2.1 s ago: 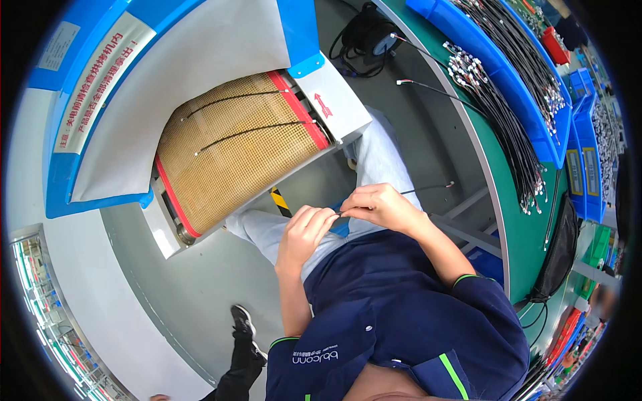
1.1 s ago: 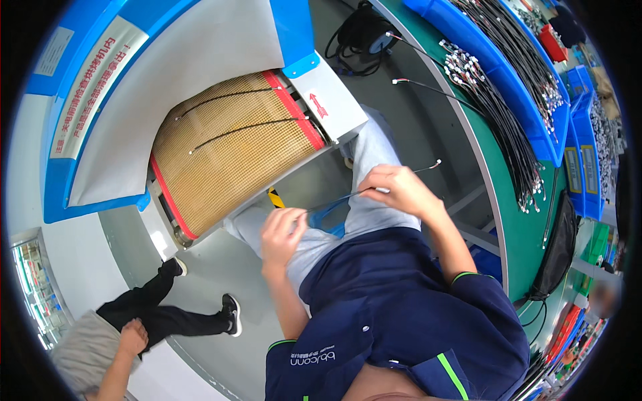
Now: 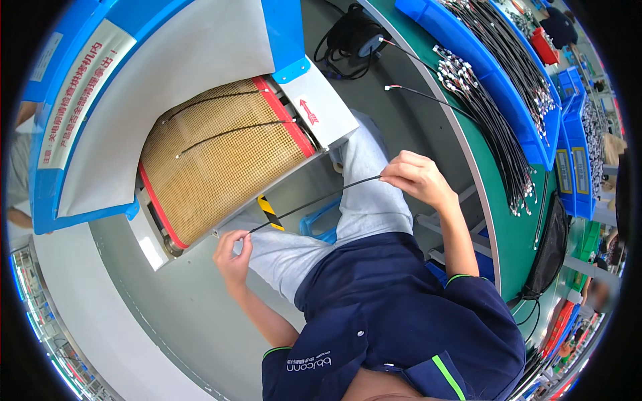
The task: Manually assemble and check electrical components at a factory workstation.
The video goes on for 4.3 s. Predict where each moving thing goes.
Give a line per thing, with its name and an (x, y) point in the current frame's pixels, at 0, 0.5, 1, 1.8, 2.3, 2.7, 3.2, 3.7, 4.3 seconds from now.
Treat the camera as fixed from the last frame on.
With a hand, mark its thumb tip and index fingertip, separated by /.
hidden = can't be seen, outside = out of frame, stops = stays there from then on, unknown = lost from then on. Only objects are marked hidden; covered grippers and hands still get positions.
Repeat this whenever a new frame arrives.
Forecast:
black cable with white connectors: (311, 203) (282, 192) (239, 159) (232, 150) stops
black cable with white connectors: hidden hidden hidden hidden hidden (549, 148) (360, 201) (385, 198) (386, 201)
left hand: (246, 236)/(243, 233) (224, 220)/(221, 216) (190, 175)/(187, 172) (274, 215)/(270, 205) (291, 218)/(293, 209) (293, 218)/(294, 209) (302, 222)/(304, 211) (318, 229)/(318, 221) (324, 229)/(322, 224)
right hand: (385, 181)/(385, 175) (359, 175)/(363, 170) (300, 152)/(302, 145) (499, 134)/(504, 128) (505, 125)/(507, 122) (548, 142)/(555, 135) (373, 206)/(364, 199) (337, 225)/(331, 218) (338, 228)/(335, 220)

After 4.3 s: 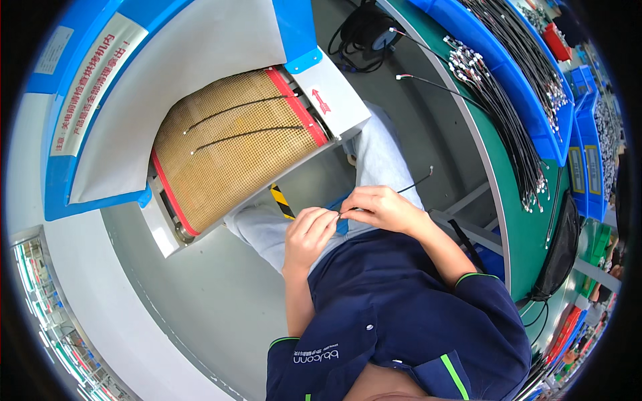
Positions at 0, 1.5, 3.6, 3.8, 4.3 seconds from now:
black cable with white connectors: (398, 191) (326, 192) (285, 183) (261, 168) (244, 145)
left hand: (335, 218)/(333, 212) (310, 197)/(310, 191) (270, 199)/(267, 190) (278, 197)/(273, 185) (306, 207)/(305, 198)
right hand: (349, 217)/(346, 209) (358, 192)/(357, 184) (340, 180)/(341, 173) (321, 166)/(322, 160) (291, 143)/(292, 137)

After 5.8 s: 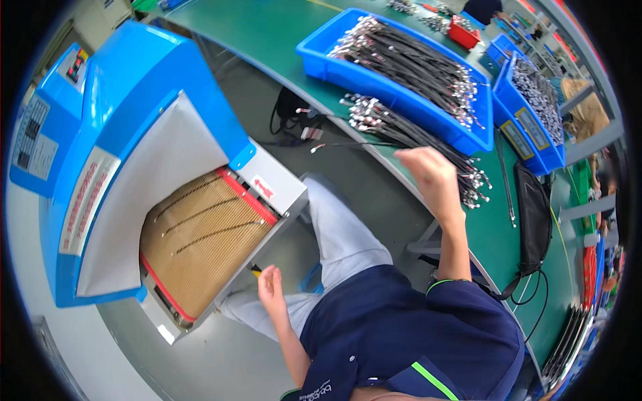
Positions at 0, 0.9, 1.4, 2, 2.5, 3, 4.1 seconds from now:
black cable with white connectors: (386, 145) (329, 238) (331, 238) (294, 251) (283, 263) (259, 267) (260, 270)
left hand: (275, 273)/(271, 265) (294, 276)/(287, 267) (295, 277)/(292, 273) (271, 275)/(263, 270) (285, 269)/(282, 260) (259, 278)/(257, 272) (257, 282)/(255, 277)
right hand: (409, 166)/(402, 157) (305, 270)/(301, 266) (309, 269)/(306, 264) (325, 245)/(323, 241) (308, 258)/(308, 252) (320, 238)/(316, 233) (324, 242)/(323, 236)

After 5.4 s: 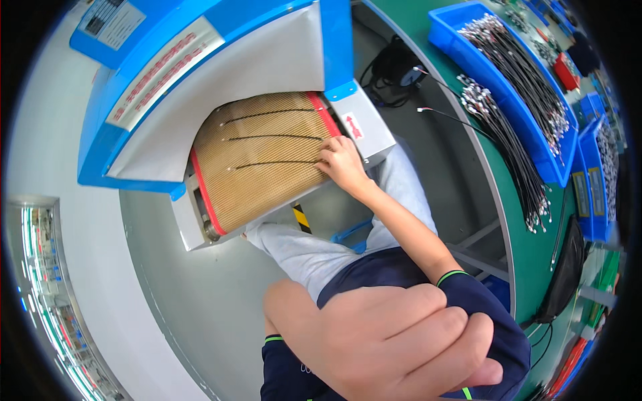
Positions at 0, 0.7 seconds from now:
black cable with white connectors: (279, 162) (299, 154)
left hand: (503, 360)/(481, 319) (471, 339)/(471, 330)
right hand: (315, 166)/(317, 160) (520, 154)/(524, 149)

